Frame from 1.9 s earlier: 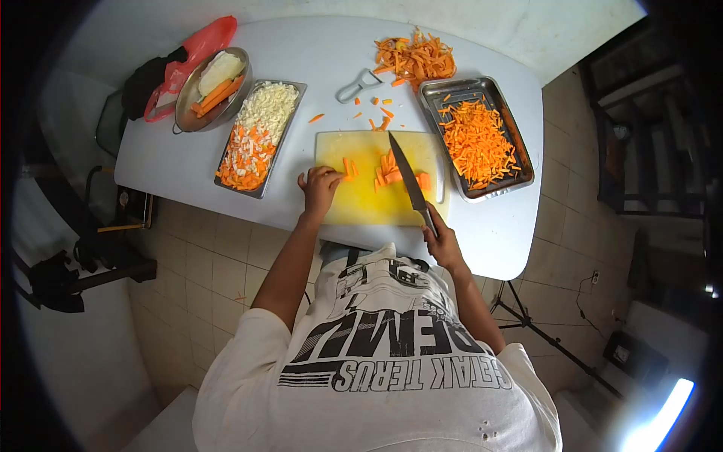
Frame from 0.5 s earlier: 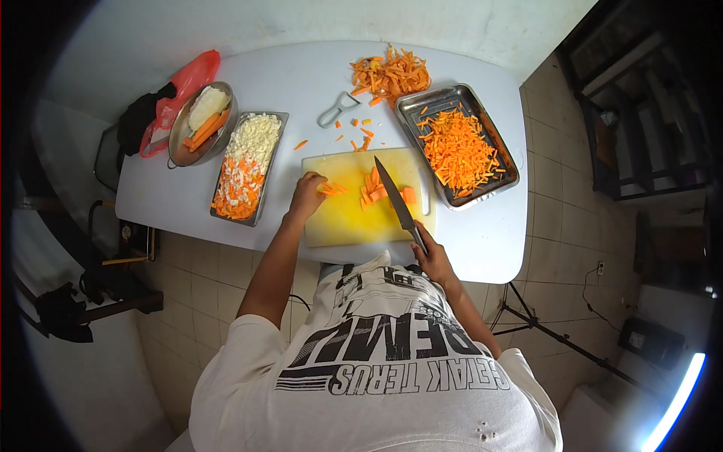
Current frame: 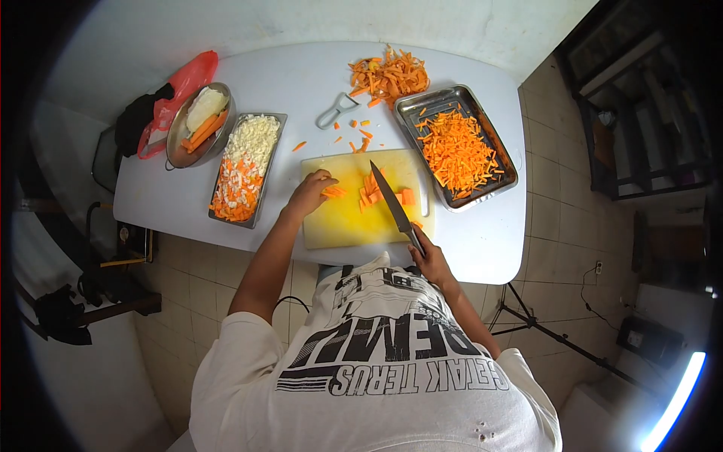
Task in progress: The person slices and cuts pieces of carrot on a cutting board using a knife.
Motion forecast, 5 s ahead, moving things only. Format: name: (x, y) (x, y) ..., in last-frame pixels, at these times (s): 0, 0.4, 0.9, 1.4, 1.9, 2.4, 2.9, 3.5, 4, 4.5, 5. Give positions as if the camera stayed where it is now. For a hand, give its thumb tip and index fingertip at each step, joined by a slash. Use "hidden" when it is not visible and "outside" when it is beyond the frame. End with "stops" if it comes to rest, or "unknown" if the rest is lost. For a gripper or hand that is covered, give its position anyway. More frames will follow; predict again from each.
large kitchen knife: (399, 211) (399, 210) (396, 210) (370, 219) (356, 220) (345, 227) (341, 232) (360, 220) (404, 210) (437, 224) (435, 221)
left hand: (325, 197)/(336, 181) (325, 196)/(338, 177) (327, 195)/(337, 177) (330, 200)/(332, 181) (332, 203)/(332, 184) (332, 199)/(333, 185) (376, 201)/(383, 182) (330, 202)/(336, 184) (335, 201)/(339, 194) (421, 129)/(412, 123) (336, 196)/(343, 177)
right hand: (410, 248)/(414, 224) (411, 248)/(415, 223) (409, 249)/(413, 224) (385, 258)/(390, 230) (364, 265)/(367, 234) (354, 275)/(352, 239) (347, 272)/(346, 242) (368, 265)/(373, 236) (409, 255)/(418, 225) (440, 268)/(450, 239) (441, 263)/(447, 234)

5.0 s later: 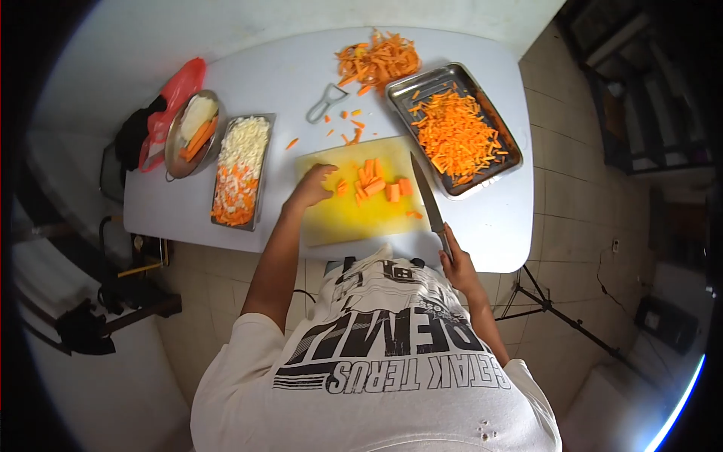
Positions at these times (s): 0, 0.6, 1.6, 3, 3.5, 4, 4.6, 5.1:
large kitchen knife: (433, 211) (431, 218) (440, 220) (359, 216) (358, 214) (356, 217) (352, 213) (346, 215)
carrot slice: hidden (360, 195) (359, 196) (340, 190) stops
left hand: (331, 192)/(336, 171) (344, 190)/(346, 183) (353, 197)/(362, 189) (331, 204)/(327, 199) (320, 165)/(319, 155) (356, 156)/(354, 132) (301, 168)/(298, 157) (323, 158)/(308, 149)
right hand: (441, 256)/(447, 225) (437, 261)/(445, 231) (444, 262)/(453, 233) (388, 254)/(370, 225) (385, 256)/(367, 224) (376, 262)/(363, 229) (368, 255)/(363, 226) (365, 261)/(356, 229)

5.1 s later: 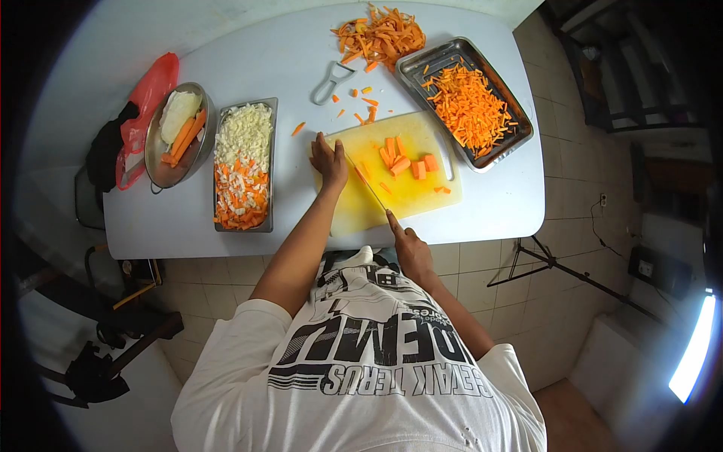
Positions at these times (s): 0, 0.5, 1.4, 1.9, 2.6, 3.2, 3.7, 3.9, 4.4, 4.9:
large kitchen knife: (377, 199) (378, 199) (395, 199) (407, 169) (380, 142) (378, 141) (378, 134) (412, 130) (464, 184) (437, 178)
left hand: (339, 140)/(318, 133) (346, 133)/(321, 131) (356, 179)/(345, 167) (354, 177)/(353, 171) (361, 185)/(359, 182) (363, 184)/(362, 184) (335, 180)/(329, 170) (325, 186)/(325, 169) (356, 182)/(362, 174) (359, 184)/(358, 176)
right hand: (403, 244)/(392, 212) (399, 242)/(390, 211) (420, 237)/(413, 207) (437, 172)/(433, 162) (391, 115)/(389, 118) (383, 112)/(382, 113) (402, 111)/(392, 107) (441, 128)/(440, 119) (474, 219)/(472, 213) (454, 208)/(457, 203)

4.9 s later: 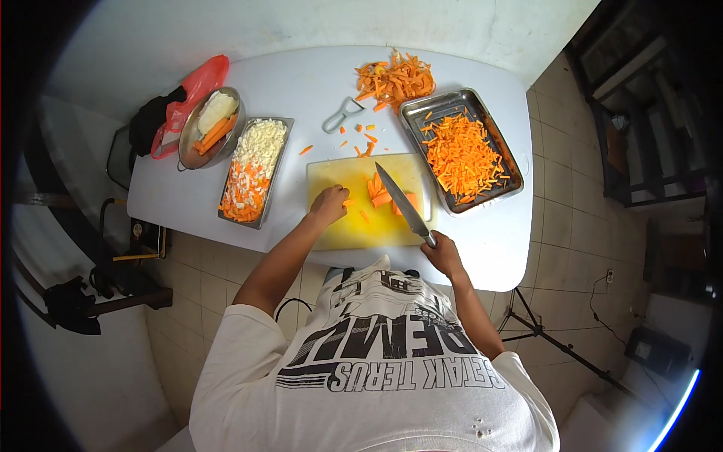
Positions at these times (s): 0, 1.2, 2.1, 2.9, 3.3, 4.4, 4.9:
large kitchen knife: (411, 215) (375, 185) (397, 189) (496, 160) (488, 227) (458, 234) (451, 227)
carrot slice: (347, 203) (371, 225) (380, 225) hidden hidden hidden hidden
carrot slice: hidden hidden hidden hidden (372, 189) (332, 201) (334, 200)
left hand: (342, 207)/(343, 200) (372, 223)/(369, 222) (374, 224)/(372, 221) (445, 136)/(447, 139) (361, 178)/(363, 167) (329, 211)/(325, 207) (332, 208)/(327, 202)
right hand: (422, 245)/(427, 241) (372, 217)/(378, 212) (385, 216)/(385, 218) (481, 171)/(481, 173) (471, 246)/(473, 243) (444, 256)/(444, 253) (438, 250)/(440, 248)

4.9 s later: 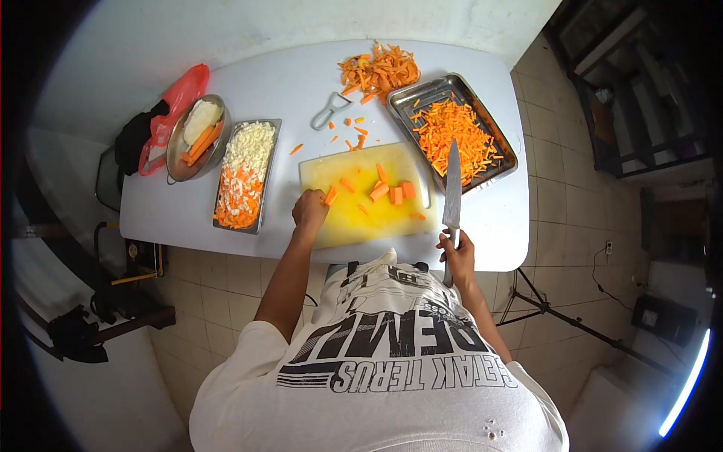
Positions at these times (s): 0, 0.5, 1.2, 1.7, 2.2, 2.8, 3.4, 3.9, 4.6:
large kitchen knife: (452, 211) (450, 208) (438, 207) (363, 230) (351, 224) (346, 226) (353, 225) (355, 220) (350, 219)
left hand: (329, 205)/(323, 199) (331, 207)/(325, 202) (336, 202)/(332, 205) (317, 214)/(315, 215) (323, 216)/(321, 212) (325, 215)/(324, 212) (323, 209)/(318, 211) stops
right hand: (442, 235)/(443, 233) (441, 233)/(441, 230) (432, 232)/(433, 229) (386, 251)/(384, 235) (372, 246)/(368, 229) (370, 251)/(367, 235) (377, 244)/(379, 239) (378, 232)/(379, 229) (374, 234)/(377, 231)

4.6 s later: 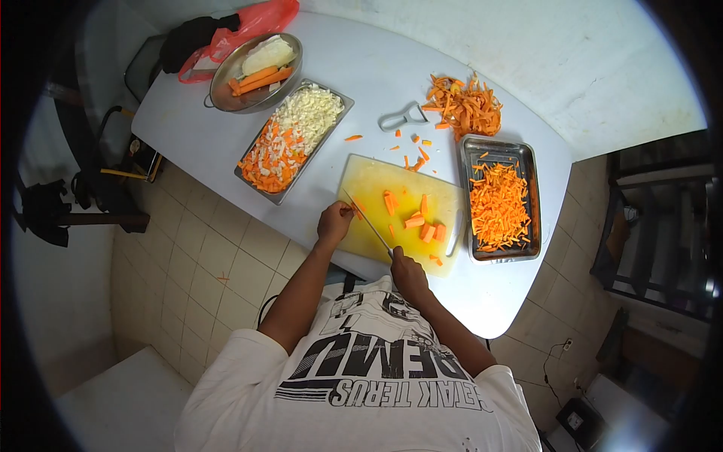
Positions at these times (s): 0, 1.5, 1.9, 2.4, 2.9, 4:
large kitchen knife: (378, 236) (381, 246) (387, 240) (403, 244) (404, 256) (378, 180)
left hand: (354, 211)/(348, 211) (366, 186)/(357, 163) (326, 179)/(310, 167) (352, 210)/(359, 199) (351, 214)/(357, 193) (348, 220)/(345, 220)
right hand: (395, 261)/(398, 259) (395, 266)/(398, 260) (398, 261)/(400, 257) (407, 272)/(408, 269) (414, 281)/(421, 276) (388, 166)/(389, 168)

